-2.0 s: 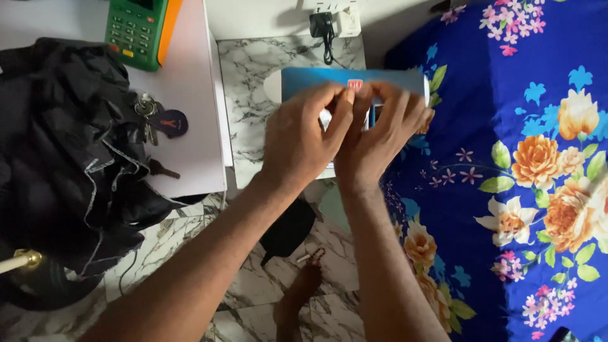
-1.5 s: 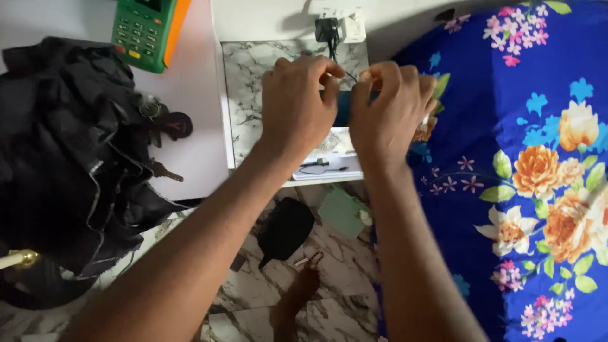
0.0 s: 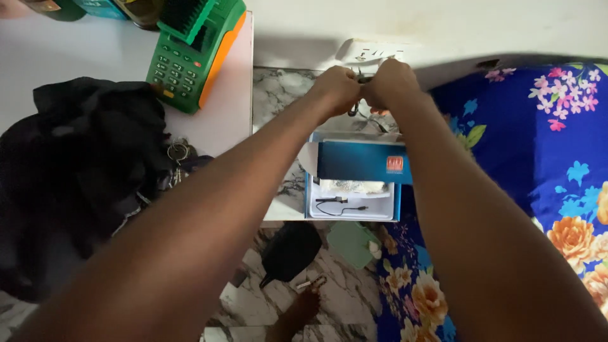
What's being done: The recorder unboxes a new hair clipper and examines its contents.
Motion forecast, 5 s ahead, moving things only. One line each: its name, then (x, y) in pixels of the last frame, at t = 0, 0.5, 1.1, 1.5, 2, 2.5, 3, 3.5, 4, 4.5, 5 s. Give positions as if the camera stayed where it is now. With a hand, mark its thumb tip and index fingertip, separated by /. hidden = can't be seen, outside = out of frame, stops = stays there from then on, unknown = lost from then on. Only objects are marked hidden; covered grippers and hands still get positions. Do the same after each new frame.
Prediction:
black charger with cord: (362, 82) (462, 60) outside (359, 276) (382, 242) (373, 240) (378, 244) (389, 250) (386, 246) (387, 253) (376, 245)
left hand: (363, 88)/(356, 96) (425, 39)/(406, 79) (452, 308)/(441, 254) (352, 258)/(345, 238) (343, 217)/(355, 210) (340, 221)/(361, 201) (332, 209)/(345, 197) (365, 215)/(363, 209) (371, 214)/(364, 201) (369, 212)/(360, 196) (350, 200)/(346, 204)
right hand: (363, 96)/(381, 97) (444, 61)/(435, 71) (442, 322)/(449, 284) (350, 264)/(357, 259) (377, 220)/(387, 236) (363, 211)/(377, 228) (382, 214)/(395, 230) (369, 218)/(391, 226) (376, 218)/(389, 211) (383, 213)/(398, 216) (379, 206)/(401, 203)

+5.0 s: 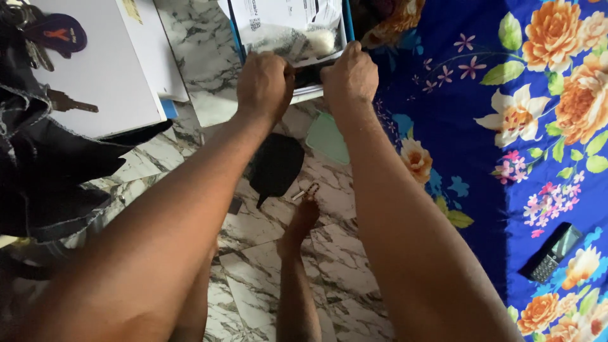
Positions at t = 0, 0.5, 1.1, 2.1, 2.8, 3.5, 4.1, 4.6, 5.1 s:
blue hair clipper box: (293, 33) (293, 33) (293, 33) (293, 33) (295, 32) (297, 40) (275, 46) (276, 64) (282, 67)
left hand: (288, 67)/(287, 77) (295, 94)/(284, 76) (247, 58)/(253, 52) (257, 65)/(250, 54) (225, 10)/outside (231, 22)/outside (247, 133)/(225, 92) (240, 124)/(247, 110) (244, 128)/(251, 121)
right hand: (327, 71)/(351, 57) (326, 66)/(354, 49) (335, 55)/(352, 44) (363, 38)/(365, 33) outside outside (352, 102)/(351, 62) (348, 103)/(345, 89) (348, 113)/(346, 97)

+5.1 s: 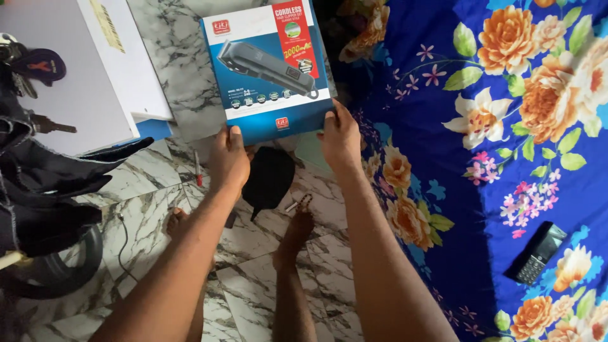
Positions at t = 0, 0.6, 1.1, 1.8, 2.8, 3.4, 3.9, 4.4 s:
blue hair clipper box: (269, 74) (253, 64) (249, 67) (253, 60) (178, 43) (156, 28) stops
black barber cape with white trim: (40, 166) (40, 166) (40, 166) (40, 166) (40, 166) (40, 166) outside (10, 140)
left hand: (236, 128)/(243, 124) (214, 102)/(207, 90) (213, 108)/(197, 89) (224, 101)/(206, 62) (208, 115)/(170, 75) (214, 113)/(177, 80) outside outside
right hand: (329, 112)/(327, 99) (308, 96)/(311, 82) (304, 97)/(311, 78) (304, 86)/(311, 72) (233, 81)/(254, 48) (205, 75)/(231, 41) outside outside

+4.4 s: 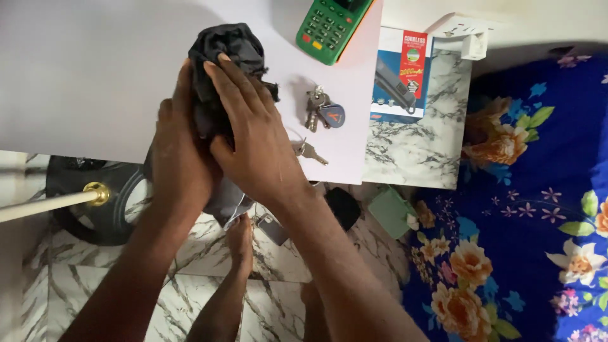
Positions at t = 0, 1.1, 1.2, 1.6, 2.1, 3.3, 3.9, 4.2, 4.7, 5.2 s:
black barber cape with white trim: (223, 105) (173, 300) (198, 296) (297, 288) (307, 269) (283, 244) (289, 245) (302, 251) (316, 293) outside
small silver metal piece: (335, 241) (335, 241) (335, 241) (335, 241) hidden hidden hidden hidden hidden outside
right hand: (221, 140)/(210, 60) outside/(244, 327) outside (332, 316)/(339, 287) (352, 270)/(334, 267) (347, 244)/(349, 249) (354, 235)/(356, 240) (353, 240)/(356, 246) (375, 286)/(366, 282) outside

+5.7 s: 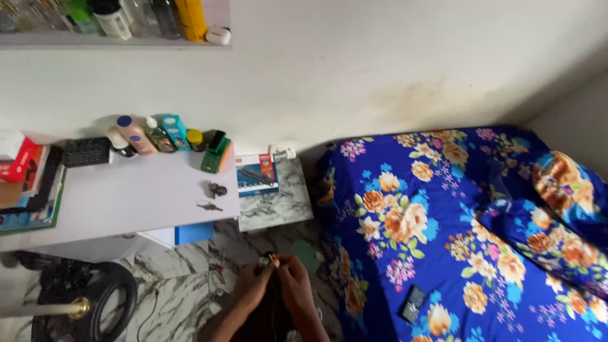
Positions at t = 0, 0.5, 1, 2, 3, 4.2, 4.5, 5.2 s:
black barber cape with white trim: (266, 314) (262, 322) (262, 315) (212, 320) (193, 310) (97, 248) (101, 235) (136, 224)
beaded bracelet: hidden hidden hidden hidden hidden (129, 183) (122, 177) (145, 167)
small silver metal piece: (265, 260) (254, 255) (250, 248) (194, 244) (179, 242) (68, 179) (78, 178) (118, 166)
left hand: (277, 261)/(269, 272) (267, 250)/(266, 262) (261, 243)/(263, 258) (211, 237)/(229, 235) (194, 238)/(213, 245) (87, 187)/(104, 187) (102, 181)/(110, 185) (133, 175)/(133, 173)
right hand: (282, 263)/(276, 261) (271, 254)/(270, 256) (280, 246)/(279, 244) (236, 238)/(227, 232) (229, 228)/(220, 239) (130, 185)/(129, 191) (127, 176)/(125, 178) (147, 171)/(148, 172)

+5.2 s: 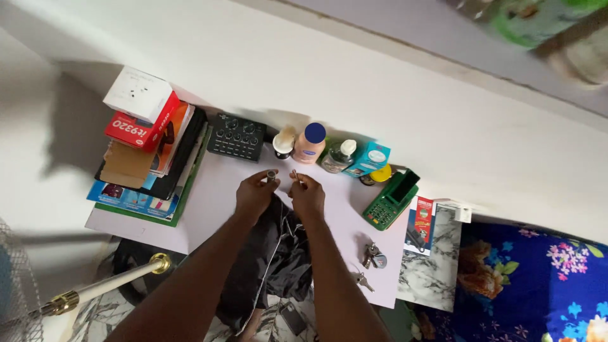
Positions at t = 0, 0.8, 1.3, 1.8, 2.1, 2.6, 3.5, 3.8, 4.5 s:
black barber cape with white trim: (269, 261) (270, 256) (267, 258) (268, 258) (270, 257) (269, 258) outside outside outside
beaded bracelet: (295, 177) hidden hidden (284, 174) (285, 175) (286, 176) (285, 186) stops
small silver metal piece: (272, 176) (274, 166) (273, 165) (274, 161) (277, 160) (276, 160) (279, 186) (279, 186) hidden
left hand: (278, 182)/(275, 173) (277, 169)/(275, 159) (281, 170)/(273, 158) (280, 170)/(271, 154) (279, 173)/(272, 155) (277, 173)/(266, 152) (293, 287)/(290, 274) outside outside
right hand: (295, 181)/(292, 177) (280, 168)/(282, 164) (278, 167)/(279, 156) (281, 170)/(286, 157) (283, 171)/(287, 158) (286, 176)/(289, 160) (295, 297)/(287, 307) outside outside

